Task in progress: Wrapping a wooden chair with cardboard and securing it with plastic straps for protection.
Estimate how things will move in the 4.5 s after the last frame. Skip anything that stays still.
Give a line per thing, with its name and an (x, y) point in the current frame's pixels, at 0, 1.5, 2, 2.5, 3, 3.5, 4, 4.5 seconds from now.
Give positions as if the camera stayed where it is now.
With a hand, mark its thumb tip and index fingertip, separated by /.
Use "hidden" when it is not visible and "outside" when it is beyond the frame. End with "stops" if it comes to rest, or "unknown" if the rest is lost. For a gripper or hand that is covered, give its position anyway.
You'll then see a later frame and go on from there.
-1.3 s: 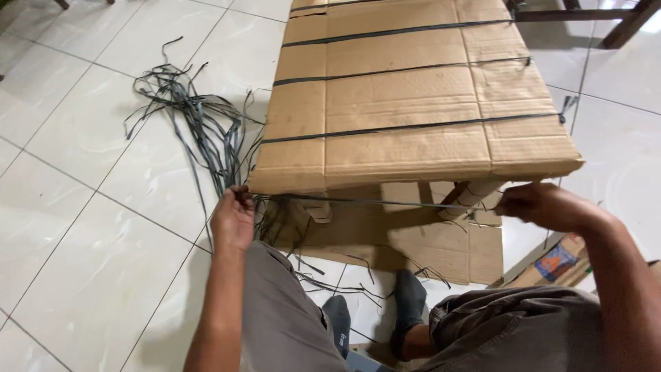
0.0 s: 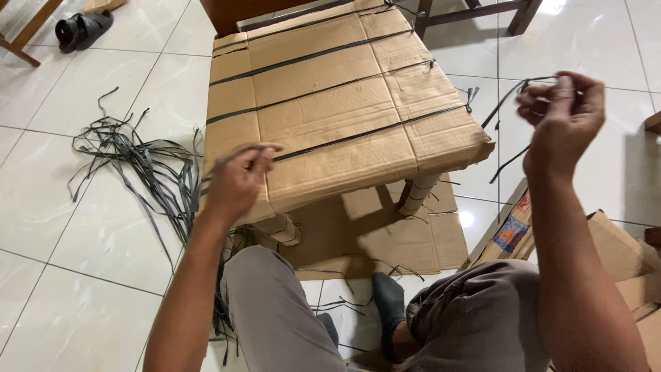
black plastic strap: (271, 148) (301, 166) (314, 163) (316, 162) (317, 162) (313, 166) stops
left hand: (269, 151)/(280, 153) (452, 123)/(457, 122) (479, 114)/(482, 116) (482, 120)/(480, 125) (483, 123)/(483, 121) (474, 130)/(467, 128) (476, 126)/(471, 123) (471, 130)/(473, 122)
right hand: (567, 80)/(562, 76) (499, 110)/(497, 113) (498, 116)/(500, 115) (496, 126)/(493, 121) (503, 122)/(496, 121) (506, 124)/(504, 122) (493, 132)/(491, 130) (499, 126)/(497, 120)

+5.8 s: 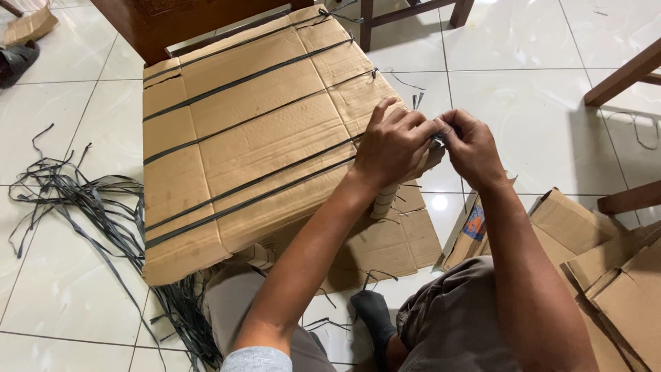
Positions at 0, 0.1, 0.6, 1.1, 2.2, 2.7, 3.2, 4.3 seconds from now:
right hand: (435, 121)/(433, 131) (436, 119)/(433, 127) (440, 123)/(442, 119) (431, 125)/(436, 117) (444, 103)/(456, 99) (467, 101)/(475, 105) (427, 132)/(432, 136) (441, 136)/(443, 130)

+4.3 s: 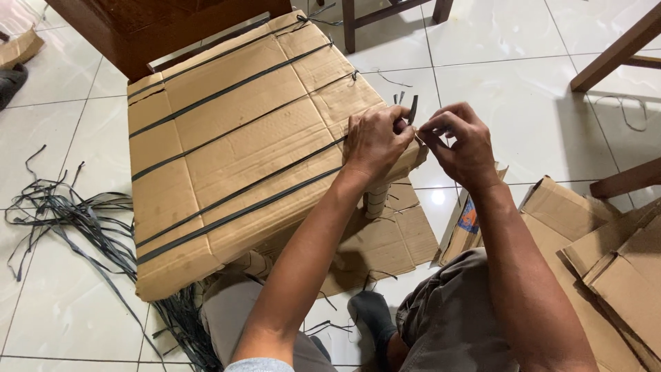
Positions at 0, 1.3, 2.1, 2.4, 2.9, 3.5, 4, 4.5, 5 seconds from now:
black plastic strap: (252, 207) (251, 208) (253, 208) (250, 207) (252, 206) (254, 206) (252, 203) (257, 192) (275, 191)
left hand: (411, 129)/(412, 122) (409, 133)/(410, 132) (407, 129)/(409, 128) (406, 129)/(407, 130) (405, 127)/(405, 131) (404, 133)/(402, 132) (407, 131)/(403, 127) (391, 146)/(388, 141) (243, 237)/(231, 197)
right hand: (421, 132)/(423, 127) (419, 126)/(418, 123) (415, 124)/(411, 132) (418, 119)/(413, 132) (414, 120)/(416, 133) (425, 126)/(431, 143) (440, 110)/(440, 111) (406, 116)/(405, 109) (387, 119)/(394, 107)

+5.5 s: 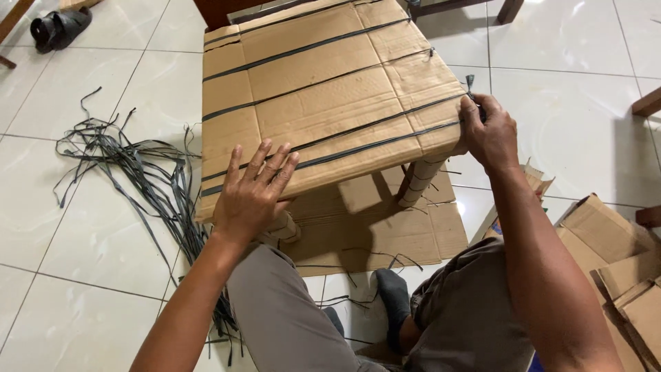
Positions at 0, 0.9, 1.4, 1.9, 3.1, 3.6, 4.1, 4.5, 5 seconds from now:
black plastic strap: (333, 156) (342, 156) (379, 157) stops
left hand: (296, 190)/(298, 155) (299, 194)/(301, 158) (275, 186)/(284, 140) (273, 180)/(285, 137) (354, 189)/(358, 157) (473, 259)/(483, 249) (514, 326)/(524, 318) (469, 330)/(480, 326) (447, 323)/(458, 322)
right hand: (463, 102)/(466, 100) (470, 96)/(463, 103) (464, 92)/(463, 100) (463, 99)/(463, 104) (523, 98)/(516, 102) (539, 267)/(535, 271) (535, 355)/(534, 352) outside outside

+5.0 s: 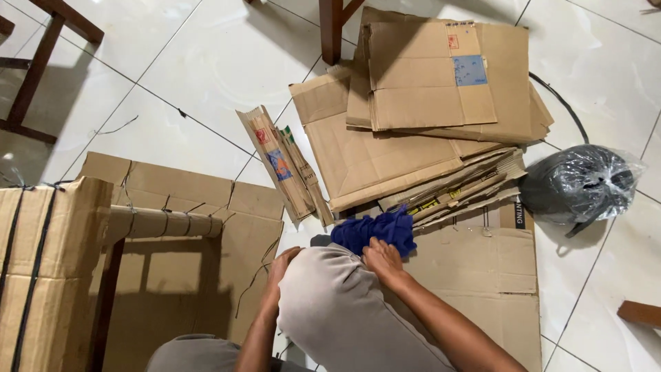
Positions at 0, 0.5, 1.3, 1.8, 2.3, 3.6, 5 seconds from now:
large folded cardboard sheet: (372, 155) (372, 155) (377, 148) (344, 168) (254, 162) (150, 164) outside
left hand: (301, 264)/(307, 250) (309, 267)/(314, 258) (308, 242)/(310, 232) (296, 205)/(297, 201) (200, 226)/(209, 210) (162, 209)/(177, 210) unknown
right hand: (364, 256)/(366, 255) (355, 206)/(361, 210) (362, 181)/(364, 191) (350, 228)/(339, 231) (319, 268)/(319, 272) (268, 230)/(249, 189) (344, 82)/(311, 153)

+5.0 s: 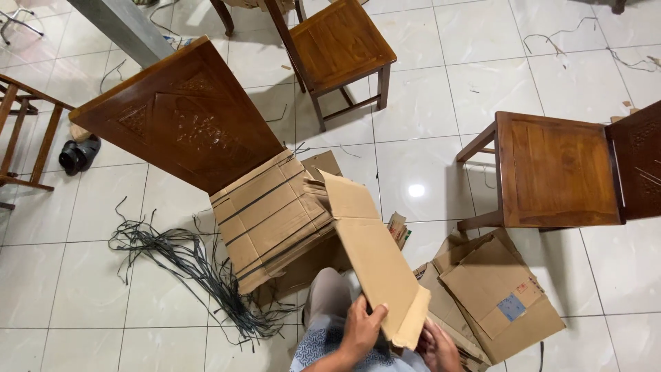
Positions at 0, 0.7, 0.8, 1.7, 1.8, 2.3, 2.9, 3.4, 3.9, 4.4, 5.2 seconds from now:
large folded cardboard sheet: (374, 253) (356, 194) (347, 178) (366, 106) (366, 93) (365, 86) (315, 53) (277, 42) (233, 39) (233, 50) (199, 107)
left hand: (381, 307)/(381, 301) (400, 261)/(368, 205) (405, 237)/(371, 188) (399, 150)/(387, 124) (397, 142)/(373, 116) (421, 142)/(415, 124) (406, 88)/(400, 76) (358, 87)/(346, 71) (303, 59)/(295, 50) (302, 55)/(290, 48) (266, 76)/(252, 82)
right hand: (432, 322)/(416, 318) (421, 241)/(416, 242) (415, 228)/(406, 229) (430, 146)/(427, 148) (432, 136)/(428, 140) (440, 77)/(434, 86) (399, 14)/(390, 26) (349, 4)/(344, 17) (305, 11)/(305, 17) (284, 18)/(286, 22) (241, 51)/(245, 64)

